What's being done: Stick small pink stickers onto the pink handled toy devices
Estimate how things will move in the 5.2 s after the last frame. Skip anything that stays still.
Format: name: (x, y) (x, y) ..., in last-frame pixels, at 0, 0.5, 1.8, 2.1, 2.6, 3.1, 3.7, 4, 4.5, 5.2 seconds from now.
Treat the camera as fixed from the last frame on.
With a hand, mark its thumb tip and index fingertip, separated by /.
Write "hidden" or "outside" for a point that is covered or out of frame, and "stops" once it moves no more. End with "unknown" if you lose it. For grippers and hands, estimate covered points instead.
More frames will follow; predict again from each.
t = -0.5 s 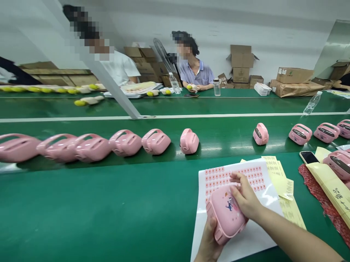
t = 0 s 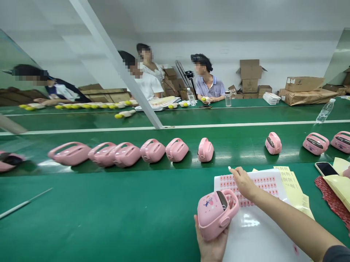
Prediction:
pink toy device with handle: (215, 214) (223, 202) (221, 208) (213, 214) (221, 215) (239, 220) (240, 225) (241, 224) (241, 232) (255, 142)
left hand: (197, 215)/(211, 202) (212, 203)/(222, 189) (215, 206)/(223, 192) (201, 212)/(207, 199) (225, 224)/(204, 197) (245, 240)/(232, 201) (245, 242)/(236, 207) (245, 247)/(239, 211) outside/(238, 220) (245, 221)/(247, 214)
right hand: (237, 178)/(228, 169) (237, 196)/(244, 180) (233, 192)/(236, 171) (236, 177)/(229, 162) (236, 177)/(234, 160) (242, 208)/(235, 178) (248, 214)/(234, 194) (251, 202)/(242, 179) (241, 205)/(234, 180) (257, 140)/(259, 129)

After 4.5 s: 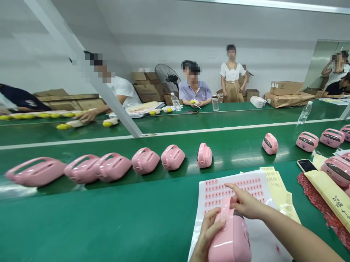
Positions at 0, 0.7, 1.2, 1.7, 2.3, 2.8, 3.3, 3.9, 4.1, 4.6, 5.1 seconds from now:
pink toy device with handle: (230, 237) (242, 146) (253, 143) stops
pink toy device with handle: (205, 156) (205, 156) (203, 157) (210, 207) (229, 213) (235, 222) (232, 215) (231, 207) (231, 210) (229, 210) (237, 200)
left hand: outside/(222, 224) (232, 225)/(235, 218) (222, 213)/(229, 215) (197, 218)/(206, 193) (217, 213)/(218, 197) (228, 216)/(227, 204) (221, 203)/(223, 193) (221, 196)/(223, 187) (222, 197)/(223, 187) (219, 196)/(221, 188) (230, 190)/(226, 185)
right hand: (227, 209)/(221, 186) (243, 144)/(244, 133) (200, 153)/(210, 140) (227, 186)/(229, 172) (289, 188)/(290, 190) (289, 190)/(289, 193) (288, 188)/(288, 190) (288, 186)/(288, 189) (287, 188)/(287, 190) (288, 192)/(288, 194) (260, 193)/(262, 195)

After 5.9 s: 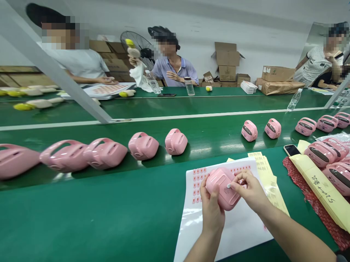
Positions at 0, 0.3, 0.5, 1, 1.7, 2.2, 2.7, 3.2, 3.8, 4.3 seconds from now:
pink toy device with handle: (223, 188) (219, 190) (207, 207) (187, 214) (193, 198) (191, 199) (193, 198) (165, 225) (207, 214) (213, 217)
left hand: (215, 182)/(210, 175) (204, 183)/(209, 177) (189, 203)/(197, 190) (165, 216)/(177, 201) (178, 201)/(188, 186) (181, 201)/(195, 185) (183, 200)/(193, 186) (138, 234)/(148, 214) (213, 235)/(195, 201) (220, 236)/(200, 203)
right hand: (230, 184)/(231, 186) (237, 179)/(235, 179) (229, 167)/(223, 160) (208, 172)/(196, 164) (204, 189)/(212, 172) (206, 195)/(202, 182) (200, 192)/(207, 162) (202, 174)/(190, 162) (207, 203)/(198, 174) (216, 205)/(198, 181)

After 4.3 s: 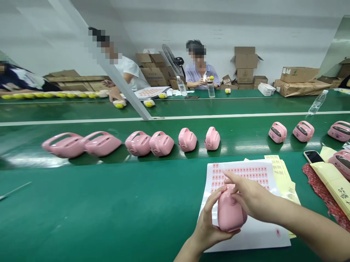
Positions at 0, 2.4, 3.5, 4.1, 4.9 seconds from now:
pink toy device with handle: (231, 208) (269, 135) stops
pink toy device with handle: (212, 139) (243, 172) (238, 189) (247, 180) (236, 181)
right hand: (234, 198)/(220, 173) (254, 163)/(254, 153) (290, 183)/(296, 185) (252, 181)/(254, 182) (249, 177)/(248, 180)

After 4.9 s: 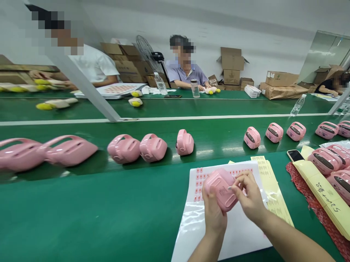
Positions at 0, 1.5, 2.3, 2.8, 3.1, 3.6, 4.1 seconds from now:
pink toy device with handle: (221, 189) (186, 204) (171, 217) (195, 213) (206, 215) (208, 216) (212, 227)
left hand: (208, 182)/(209, 174) (175, 207)/(191, 189) (153, 221)/(164, 203) (200, 231)/(176, 199) (211, 236)/(193, 200) (214, 237)/(196, 201) (214, 254)/(203, 209)
right hand: (235, 182)/(234, 186) (197, 191)/(206, 178) (203, 173)/(194, 158) (197, 186)/(194, 165) (204, 206)/(196, 178) (212, 202)/(195, 183) (218, 195)/(211, 173)

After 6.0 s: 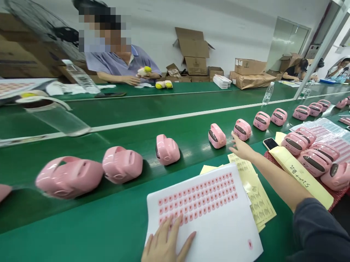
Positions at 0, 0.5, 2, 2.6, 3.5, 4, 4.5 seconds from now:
white sheet of pink stickers: (202, 221) (208, 234) (212, 250) outside (218, 255) outside outside
left hand: (186, 228)/(178, 213) (160, 204)/(142, 198) (155, 240)/(143, 221) (172, 228)/(165, 218) (212, 209)/(214, 194) (222, 232)/(214, 198) (198, 253)/(200, 208)
right hand: (230, 148)/(231, 133) (239, 179)/(242, 161) (242, 192)/(245, 169) (244, 202)/(244, 175) (238, 198)/(240, 166) (235, 202)/(236, 172) (235, 204)/(237, 172)

